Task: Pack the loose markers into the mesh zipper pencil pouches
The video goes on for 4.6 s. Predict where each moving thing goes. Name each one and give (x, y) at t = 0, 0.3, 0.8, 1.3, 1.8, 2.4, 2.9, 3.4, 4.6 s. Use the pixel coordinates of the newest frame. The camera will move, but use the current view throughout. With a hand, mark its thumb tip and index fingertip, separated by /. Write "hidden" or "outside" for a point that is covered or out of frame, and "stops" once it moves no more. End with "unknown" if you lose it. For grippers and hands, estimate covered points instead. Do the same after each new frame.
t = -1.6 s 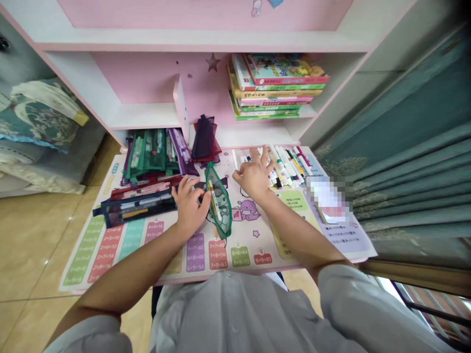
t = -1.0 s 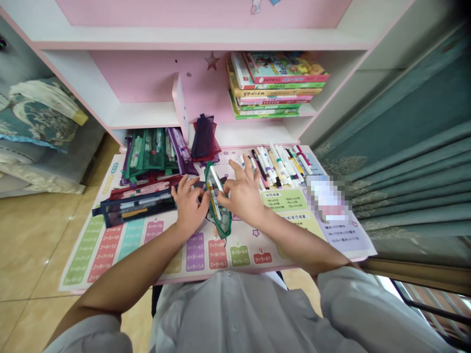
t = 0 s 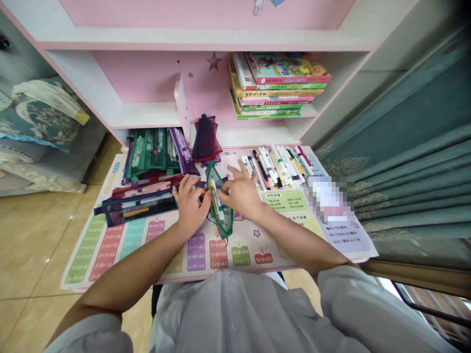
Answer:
white marker with blue band: (247, 168) (247, 168) (244, 165) (242, 164) (232, 174) (217, 188) (216, 192) (217, 199) (217, 199)
white marker: hidden hidden hidden hidden hidden (249, 168) (249, 168) (249, 168) (236, 167)
right hand: (220, 190)/(224, 193) (248, 166)/(250, 167) (245, 172)/(250, 169) (242, 171)/(246, 171) (234, 177)/(237, 182) (218, 198)/(222, 200) (215, 203)/(219, 200) (247, 170)/(254, 166) (238, 172)/(240, 176)

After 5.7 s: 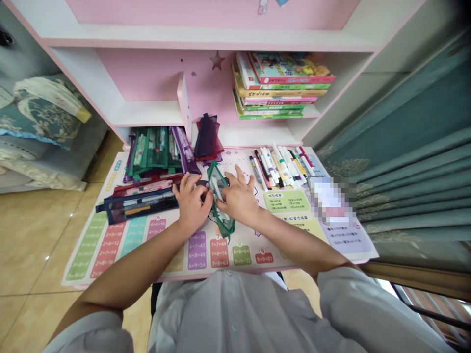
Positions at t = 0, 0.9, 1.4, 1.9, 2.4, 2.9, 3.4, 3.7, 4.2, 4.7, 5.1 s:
gray marker with dark blue cap: (258, 174) (258, 174) (250, 164) (245, 164) (233, 176) (219, 189) (216, 192) (216, 192) hidden hidden hidden
right hand: (219, 199)/(222, 200) (249, 169)/(254, 165) (252, 170)/(257, 166) (245, 170)/(248, 170) (234, 180)/(236, 185) (223, 195)/(227, 199) (216, 202)/(219, 202) (214, 204)/(218, 204) (249, 167)/(252, 167) (266, 165)/(273, 159) (269, 166)/(275, 160)

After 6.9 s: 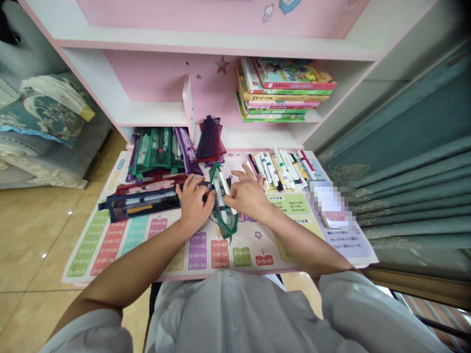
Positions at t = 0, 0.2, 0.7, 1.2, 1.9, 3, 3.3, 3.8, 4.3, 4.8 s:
thick white marker: hidden hidden hidden hidden (277, 155) (277, 155) (276, 155) (230, 190) (222, 191) (221, 192)
right hand: (227, 196)/(231, 200) (223, 198)/(228, 202) (222, 196)/(227, 200) (265, 168)/(271, 165) (263, 173)/(268, 170) (258, 177)/(265, 173) (255, 175)/(261, 175) (232, 199)/(235, 201) (223, 204)/(226, 203) (220, 202)/(222, 203)

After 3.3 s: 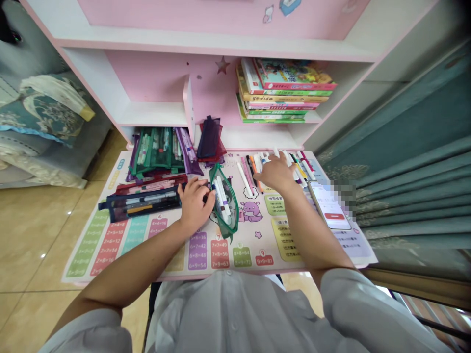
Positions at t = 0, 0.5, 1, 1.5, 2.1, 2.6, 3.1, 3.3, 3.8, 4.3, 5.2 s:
green mesh zipper pouch: (224, 202) (224, 203) (223, 203) (223, 203) (224, 203) (221, 202) (207, 213) (213, 212) (218, 209) (211, 212) (211, 207)
thick white marker: (276, 155) (230, 190) (222, 191) (221, 192) (223, 197) hidden hidden hidden hidden hidden hidden
left hand: (212, 191)/(210, 198) (212, 191)/(210, 198) (211, 191)/(210, 197) (211, 191)/(210, 198) (211, 191)/(209, 198) (203, 193)/(207, 196) (202, 197)/(206, 200) (201, 199)/(203, 205) (221, 220)/(218, 205) (242, 211)/(233, 210) (243, 204)/(238, 210)
right hand: (255, 175)/(261, 175) (232, 199)/(235, 201) (223, 204)/(226, 203) (220, 202)/(222, 203) (232, 181)/(235, 185) (238, 177)/(230, 168) (236, 190)/(233, 190) (242, 193)/(241, 194) (244, 198)/(248, 202) (244, 209)/(244, 215) (246, 208)/(245, 212)

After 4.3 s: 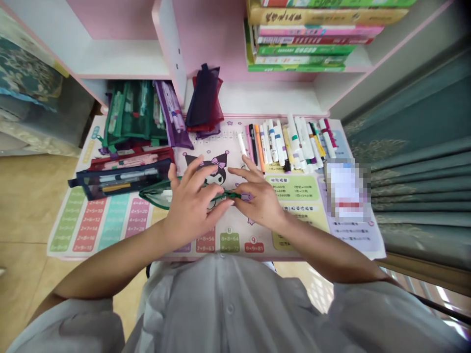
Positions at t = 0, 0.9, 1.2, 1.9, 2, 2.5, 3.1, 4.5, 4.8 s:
green mesh zipper pouch: (191, 197) (191, 192) (192, 194) (191, 194) (191, 193) (192, 193) (193, 192) (197, 189) (198, 188)
left hand: (229, 199)/(219, 196) (231, 189)/(226, 196) (230, 190)/(224, 197) (225, 190)/(218, 199) (224, 190)/(217, 199) (219, 190)/(215, 198) (216, 189)/(215, 197) (210, 186)/(210, 193) (208, 186)/(209, 192)
right hand: (234, 194)/(233, 201) (236, 195)/(234, 198) (235, 194)/(235, 198) (235, 194)/(234, 197) (235, 194)/(234, 197) (236, 193)/(235, 196) (236, 194)/(236, 196) (240, 192)/(240, 193) (239, 192)/(240, 192)

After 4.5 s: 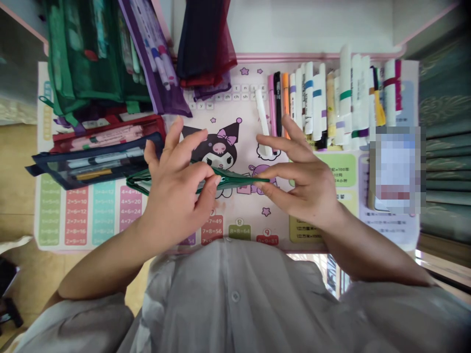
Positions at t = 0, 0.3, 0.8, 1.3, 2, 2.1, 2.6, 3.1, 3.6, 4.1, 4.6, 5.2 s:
green mesh zipper pouch: (197, 181) (199, 180) (202, 179) (204, 179) (206, 178) (206, 177) (206, 176) (205, 175) (206, 175) stops
left hand: (216, 178)/(217, 187) (213, 178)/(215, 186) (209, 178)/(215, 183) (207, 176)/(212, 182) (197, 171)/(196, 182) (196, 171)/(193, 182) (186, 172)/(189, 178) (186, 167)/(180, 178) (178, 164)/(174, 175) (169, 158)/(159, 169) (164, 156)/(154, 168) (155, 150)/(146, 163)
right hand: (258, 182)/(259, 185) (257, 183)/(259, 185) (261, 182)/(263, 187) (263, 180)/(265, 188) (263, 179)/(269, 186) (264, 179)/(270, 185) stops

